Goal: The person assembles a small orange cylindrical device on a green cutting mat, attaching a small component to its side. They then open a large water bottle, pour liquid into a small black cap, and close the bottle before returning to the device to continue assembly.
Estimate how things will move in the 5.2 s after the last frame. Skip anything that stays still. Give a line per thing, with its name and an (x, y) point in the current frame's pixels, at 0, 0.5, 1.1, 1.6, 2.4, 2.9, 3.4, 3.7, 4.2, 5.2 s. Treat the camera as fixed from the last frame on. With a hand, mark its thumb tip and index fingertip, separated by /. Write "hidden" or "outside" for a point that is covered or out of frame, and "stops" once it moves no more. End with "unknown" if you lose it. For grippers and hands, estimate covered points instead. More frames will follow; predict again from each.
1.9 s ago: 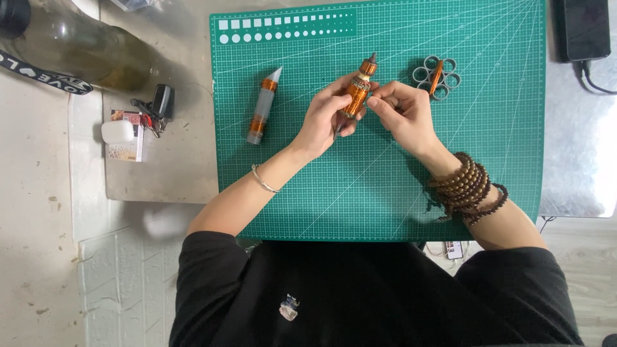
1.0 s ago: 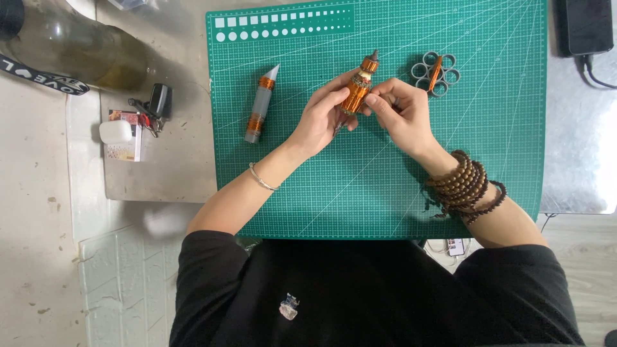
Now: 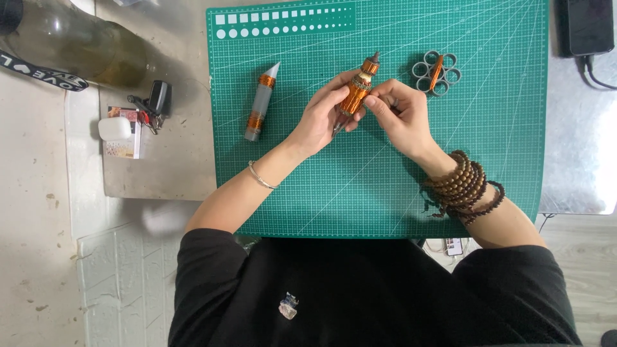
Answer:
gray ring-cluster spool with copper wire: (436, 72) (436, 72) (431, 78) (431, 79) (431, 79) (431, 79) (431, 79) (431, 79) (431, 79) (424, 83)
left hand: (347, 89)/(367, 75) (345, 87)/(367, 74) (357, 103)/(367, 79) (361, 103)/(369, 79) (351, 89)/(365, 72) (357, 96)/(367, 77) (360, 95)/(371, 80) (353, 86)/(371, 79) (349, 84)/(368, 73) (358, 96)/(369, 75)
right hand: (358, 95)/(357, 99) (364, 96)/(363, 100) (365, 99)/(363, 102) (367, 100)/(365, 102) (365, 94)/(365, 100) (370, 97)/(368, 104) (370, 97)/(369, 104) (369, 98)/(368, 104) (366, 95)/(365, 101) (370, 94)/(368, 99)

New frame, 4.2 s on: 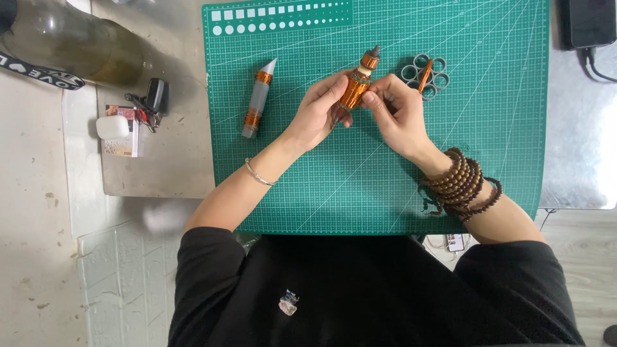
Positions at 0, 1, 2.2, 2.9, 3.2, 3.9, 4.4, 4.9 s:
orange copper-wound cylindrical device: (354, 91) (354, 87) (355, 88) (352, 87) (353, 87) (354, 82) (353, 84) (343, 81)
left hand: (347, 79)/(365, 69) (355, 92)/(366, 70) (348, 81)/(365, 66) (358, 95)/(366, 73) (358, 94)/(367, 72) (358, 92)/(363, 65) (358, 89)/(363, 66) (353, 90)/(350, 57)

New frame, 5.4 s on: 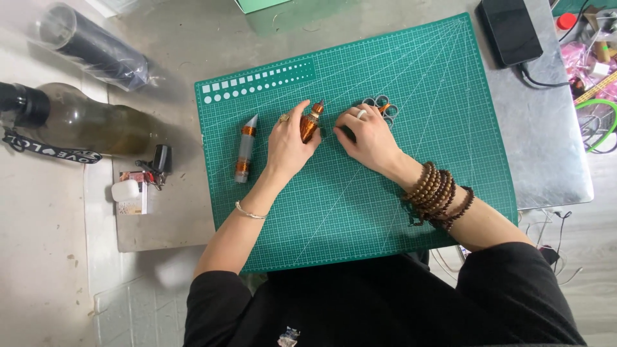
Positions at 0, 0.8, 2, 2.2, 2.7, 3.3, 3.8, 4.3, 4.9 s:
orange copper-wound cylindrical device: (308, 125) (308, 122) (316, 140) (316, 141) (306, 136) stops
left hand: (318, 131)/(309, 101) (316, 129)/(307, 104) (312, 151)/(326, 136) (317, 160)/(329, 136) (331, 171)/(330, 145) (361, 200)/(377, 184) (356, 167)/(382, 160) (339, 153)/(371, 172) (324, 159)/(320, 165)
right hand: (336, 129)/(338, 127) (334, 133)/(335, 130) (345, 120)/(345, 117) (346, 122)/(343, 114) (331, 138)/(329, 114) (327, 165)/(329, 131) (247, 110)/(218, 107) (335, 142)/(318, 183) (331, 177)/(321, 149)

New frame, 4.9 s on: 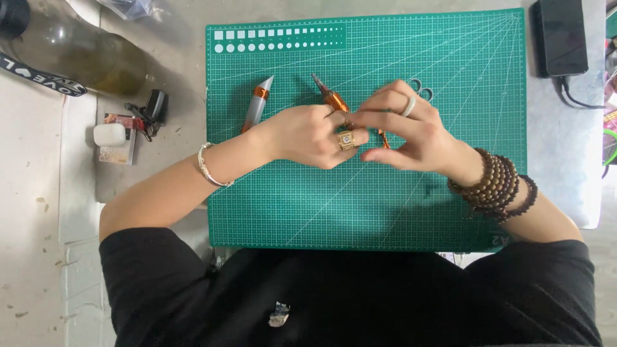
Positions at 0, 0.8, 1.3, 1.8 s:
left hand: (351, 132)/(345, 139) (345, 100)/(367, 89) (339, 105)/(356, 88) (348, 114)/(351, 99)
right hand: (360, 153)/(353, 119) (396, 87)/(394, 69) (374, 99)/(377, 90) (374, 104)/(374, 95)

